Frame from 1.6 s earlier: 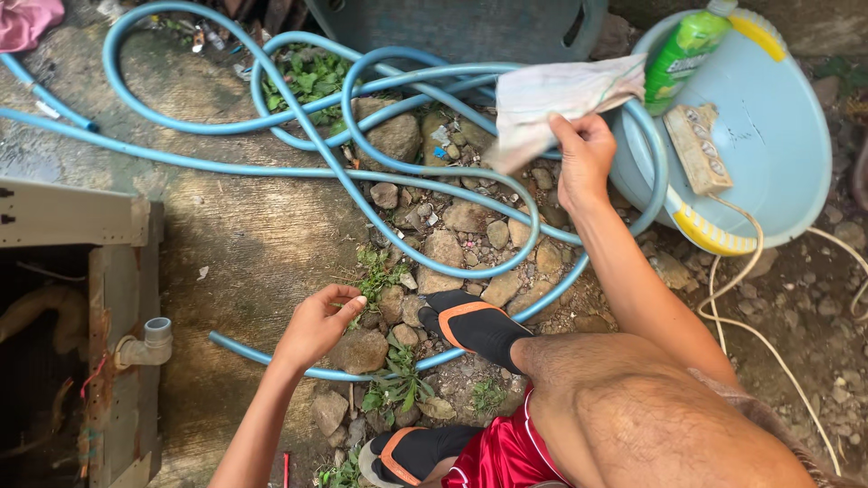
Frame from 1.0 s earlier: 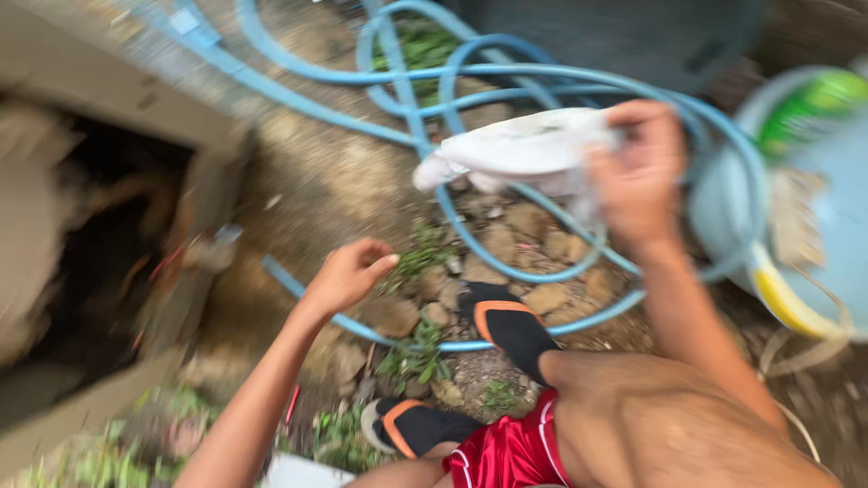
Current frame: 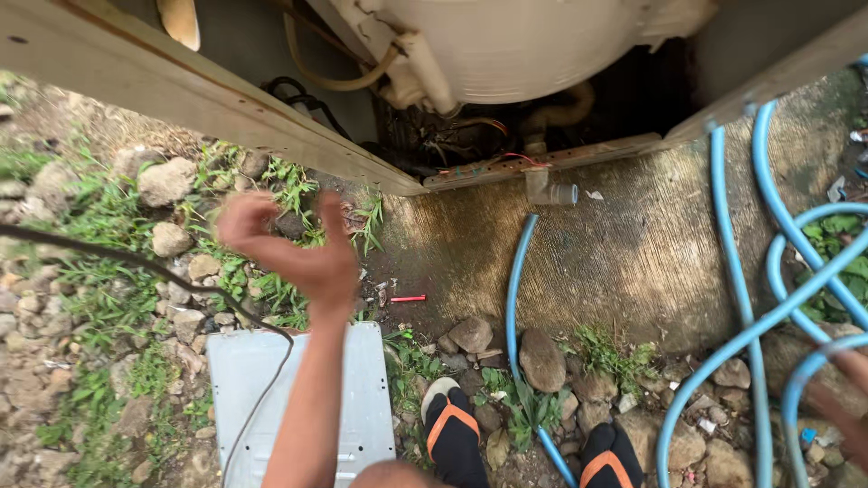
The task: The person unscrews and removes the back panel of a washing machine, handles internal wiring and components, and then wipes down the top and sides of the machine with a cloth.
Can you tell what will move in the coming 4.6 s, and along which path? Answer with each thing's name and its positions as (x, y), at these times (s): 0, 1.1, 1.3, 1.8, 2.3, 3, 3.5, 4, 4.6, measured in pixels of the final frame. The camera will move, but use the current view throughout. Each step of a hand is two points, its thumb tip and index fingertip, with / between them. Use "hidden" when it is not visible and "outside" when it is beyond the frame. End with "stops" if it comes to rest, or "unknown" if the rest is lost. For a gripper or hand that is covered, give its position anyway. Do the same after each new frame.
yellow sponge: hidden hidden hidden hidden (486, 164) (687, 223) stops
black strap: hidden hidden hidden hidden (460, 131) (624, 207) stops
red and orange wire harness with black end: (491, 123) (491, 123) (491, 123) (491, 123) (491, 123) (491, 123) (469, 86) (489, 58) (489, 69)
left hand: (331, 194)/(263, 198) (300, 96)/(142, 89) (303, 96)/(145, 91) (298, 96)/(141, 87) (298, 70)/(127, 68) (298, 67)/(134, 86) (295, 75)/(127, 89) (286, 71)/(128, 89) (290, 72)/(135, 97)
right hand: (775, 353)/(794, 314) (409, 136)/(379, 128) (416, 133)/(387, 135) (424, 129)/(424, 127) (510, 137)/(501, 127) (581, 119)/(575, 115) (497, 113)/(499, 92) (500, 82)/(493, 67) (499, 89)/(491, 77)

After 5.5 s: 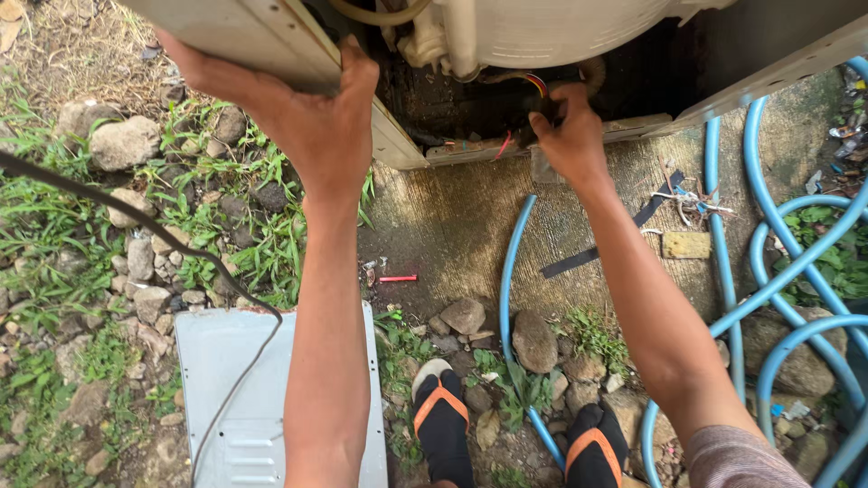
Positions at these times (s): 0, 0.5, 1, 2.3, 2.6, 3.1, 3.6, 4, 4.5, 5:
red and orange wire harness with black end: (534, 83) (567, 20) (552, 10) (551, 64) (541, 77) (537, 60) (570, 47) stops
left hand: (347, 42)/(170, 43) (513, 60)/(468, 45) (479, 70)/(475, 53) (453, 96)/(454, 97) (456, 102)/(463, 102) (448, 166)/(454, 140) (417, 66)/(344, 57) (432, 70)/(373, 60) (435, 63)/(376, 44) (431, 61)/(371, 47)
right hand: (533, 115)/(554, 91) (494, 88)/(502, 60) (502, 83)/(500, 72) (515, 130)/(517, 118) (504, 139)/(509, 130) (508, 136)/(510, 116) (401, 66)/(407, 48) (432, 77)/(442, 53) (493, 70)/(489, 36) (521, 121)/(531, 104)

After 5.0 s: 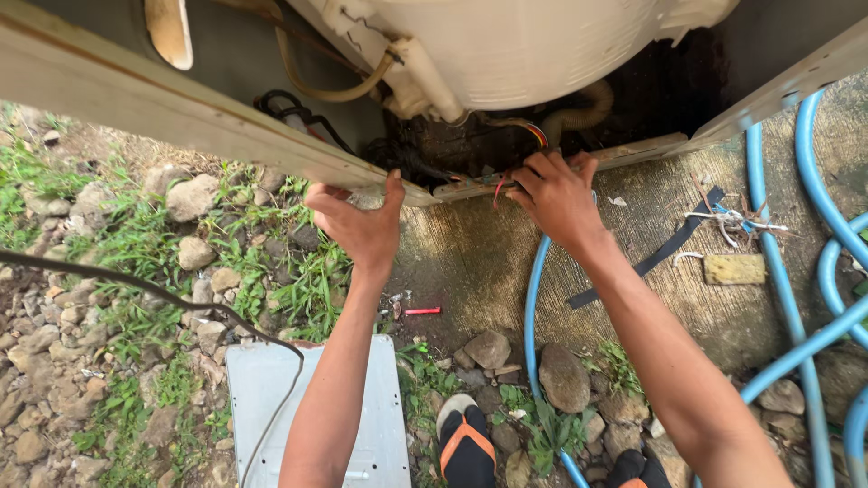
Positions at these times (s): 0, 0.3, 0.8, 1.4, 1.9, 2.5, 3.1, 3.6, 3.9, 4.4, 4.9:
drain hose with grey elbow fitting: (571, 204) (571, 204) (571, 204) (511, 137) (519, 160) (531, 138) (532, 136) (534, 133) (528, 129) (522, 107) (657, 375)
red and orange wire harness with black end: (534, 131) (464, 76) stops
left hand: (397, 175)/(336, 181) (386, 172)/(326, 181) (477, 224)/(450, 165) (492, 226)/(463, 159) (492, 231)/(462, 165) (495, 240)/(470, 187) (496, 237)/(475, 192) (495, 240)/(474, 197) (492, 240)/(473, 203) (488, 284)/(497, 258) (487, 288)/(500, 255)
right hand: (509, 198)/(518, 179) (496, 201)/(501, 190) (521, 218)/(527, 191) (517, 157)/(557, 130) (516, 163)/(561, 150) (560, 130)/(540, 133) (572, 130)/(534, 133) (567, 131)/(526, 133) (563, 130)/(526, 141) (552, 112)/(546, 122) outside

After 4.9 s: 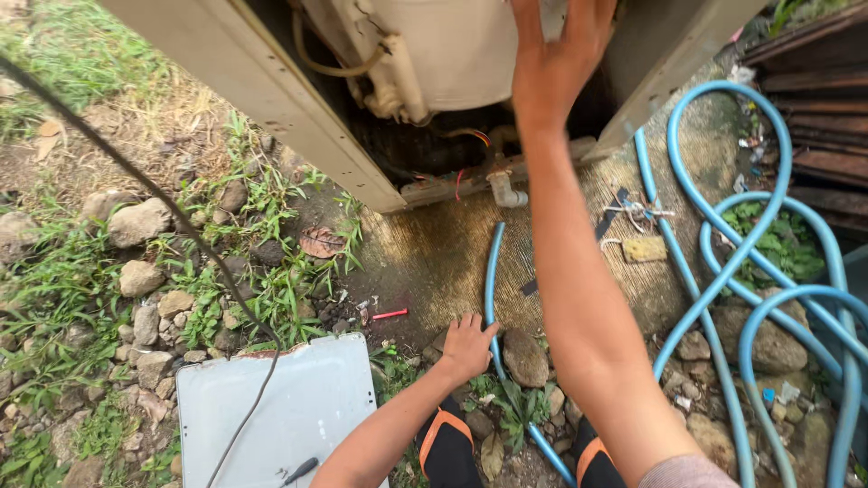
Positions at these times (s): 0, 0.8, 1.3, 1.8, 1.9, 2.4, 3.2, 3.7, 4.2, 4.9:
white striped cloth: hidden hidden outside outside outside outside (852, 399) (800, 452) hidden hidden
left hand: (488, 354)/(494, 322) (506, 333)/(496, 308) (631, 344)/(635, 329) (751, 409)/(740, 389) (745, 421)/(731, 402) (760, 456)/(834, 390) (768, 322)/(766, 303) (726, 276)/(678, 239) unknown
right hand: outside (636, 283)/(644, 267) (748, 355)/(740, 319) outside outside outside (778, 386)/(746, 388) (861, 435)/(755, 347) unknown

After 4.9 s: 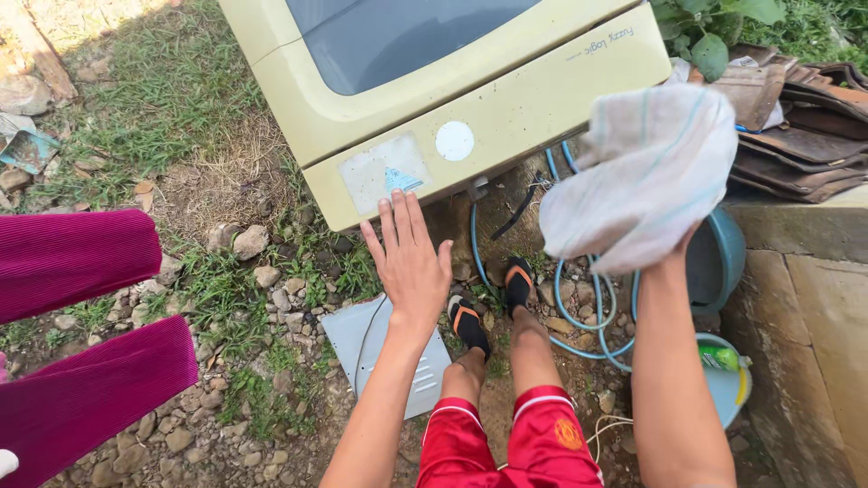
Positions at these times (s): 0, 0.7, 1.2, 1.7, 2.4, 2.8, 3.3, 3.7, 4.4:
white striped cloth: (644, 174) (408, 76) (345, 226) (388, 90) (395, 76) (558, 11) outside outside outside
left hand: (449, 239)/(406, 191) (411, 227)/(357, 194) (311, 241)/(282, 236) (399, 183)/(363, 164) (401, 135)/(382, 121) (496, 118)/(469, 84) (553, 24)/outside (560, 10)/outside (553, 14)/outside
right hand: (646, 130)/(641, 113) (391, 180)/(382, 138) (325, 259)/(329, 252) (428, 125)/(418, 110) (411, 148)/(394, 106) (552, 75)/(553, 35) outside outside outside

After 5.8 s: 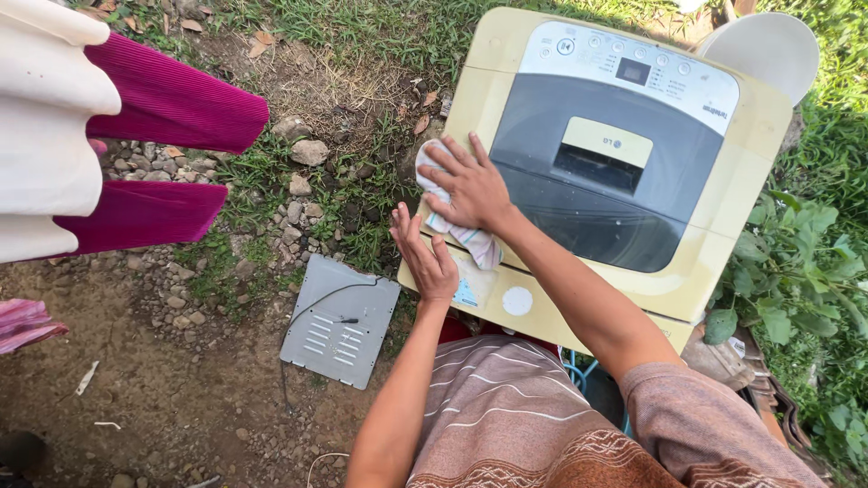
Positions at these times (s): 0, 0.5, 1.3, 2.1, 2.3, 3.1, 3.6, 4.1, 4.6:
white striped cloth: (454, 201) (474, 63) (445, 260) (476, 280) (529, 322) (670, 352) (706, 343) (646, 350) (619, 308)
left hand: (437, 234)/(418, 214) (427, 219)/(409, 199) (361, 249)/(356, 227) (460, 254)/(452, 233) (472, 253)/(456, 229) (653, 343)/(687, 328) (715, 312)/(717, 311) (583, 299)/(595, 274) (522, 227)/(512, 196)
right hand: (426, 195)/(422, 164) (461, 14)/outside (439, 291)/(433, 253) (469, 314)/(472, 277) (536, 351)/(539, 316) (702, 361)/(695, 318) (717, 350)/(727, 335) (675, 366)/(687, 350) (589, 314)/(617, 285)

